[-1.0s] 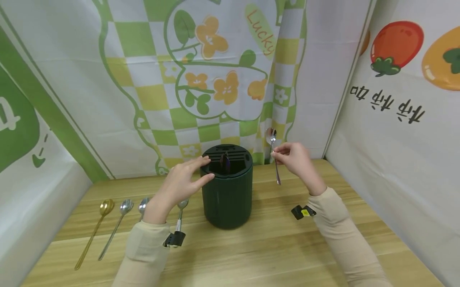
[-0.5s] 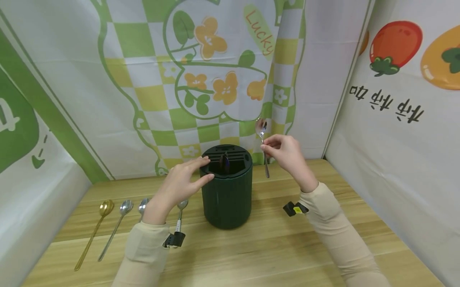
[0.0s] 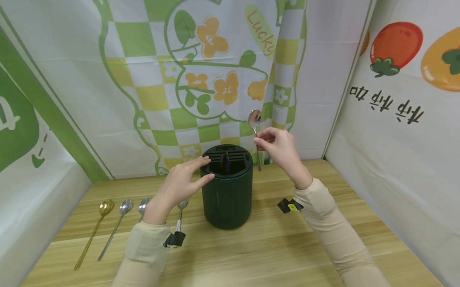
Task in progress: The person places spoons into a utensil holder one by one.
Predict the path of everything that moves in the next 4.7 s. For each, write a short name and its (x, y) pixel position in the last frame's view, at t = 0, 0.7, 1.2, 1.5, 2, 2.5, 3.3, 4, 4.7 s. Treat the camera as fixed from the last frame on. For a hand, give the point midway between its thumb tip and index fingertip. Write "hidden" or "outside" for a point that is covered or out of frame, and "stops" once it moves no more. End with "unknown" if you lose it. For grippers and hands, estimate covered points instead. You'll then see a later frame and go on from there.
slim silver spoon: (257, 140) (249, 132) (242, 133) (241, 133) (239, 133) (242, 135) (242, 137) (239, 141) (220, 154)
right hand: (248, 139) (241, 130) (235, 134) (233, 135) (232, 136) (234, 138) (235, 141) (235, 145) (242, 145)

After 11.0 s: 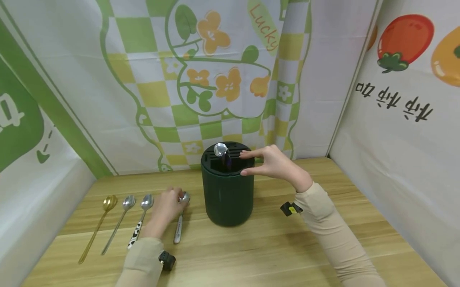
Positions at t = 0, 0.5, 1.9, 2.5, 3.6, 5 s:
white-handled spoon: (180, 218) (181, 218) (182, 218) (182, 218) (182, 211) (184, 189)
left hand: (180, 199) (180, 207) (180, 209) (180, 209) (180, 201) (182, 180)

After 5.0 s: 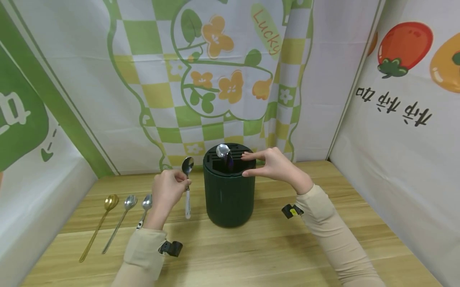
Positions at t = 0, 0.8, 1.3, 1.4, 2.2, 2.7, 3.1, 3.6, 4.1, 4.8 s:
white-handled spoon: (188, 188) (190, 174) (190, 166) (190, 166) (190, 152) (192, 143) (193, 138) (201, 135) (205, 139) (210, 144)
left hand: (184, 180) (185, 167) (186, 161) (186, 159) (186, 146) (187, 138) (188, 132) (195, 130) (200, 134) (205, 139)

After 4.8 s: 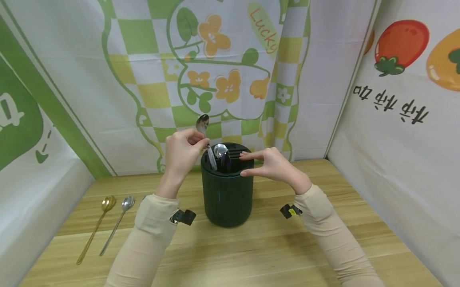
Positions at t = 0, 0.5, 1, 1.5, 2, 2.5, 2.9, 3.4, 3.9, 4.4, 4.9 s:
white-handled spoon: (208, 143) (208, 146) (209, 149) (211, 149) (207, 160) stops
pink-handled spoon: (167, 201) (167, 201) (167, 201) (167, 201) (167, 201) (167, 201) (167, 201) (167, 201) (167, 201) (167, 201) (157, 221)
left hand: (203, 139) (203, 143) (205, 147) (206, 148) (195, 146) (180, 155) (170, 166) (163, 178) (159, 189) (157, 200) (154, 211)

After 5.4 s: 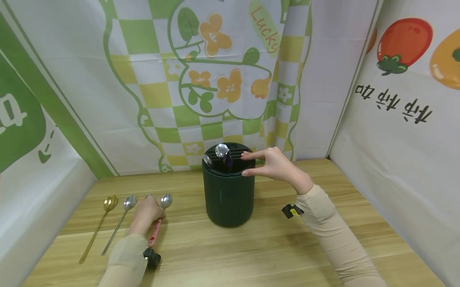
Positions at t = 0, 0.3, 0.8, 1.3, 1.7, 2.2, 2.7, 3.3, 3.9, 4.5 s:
pink-handled spoon: (159, 220) (159, 221) (163, 220) (165, 220) (166, 219) (169, 217) (173, 214) (176, 207) (181, 197) (179, 193)
left hand: (156, 213) (157, 213) (160, 214) (162, 214) (163, 213) (165, 211) (168, 207) (173, 200) (177, 191) (180, 184)

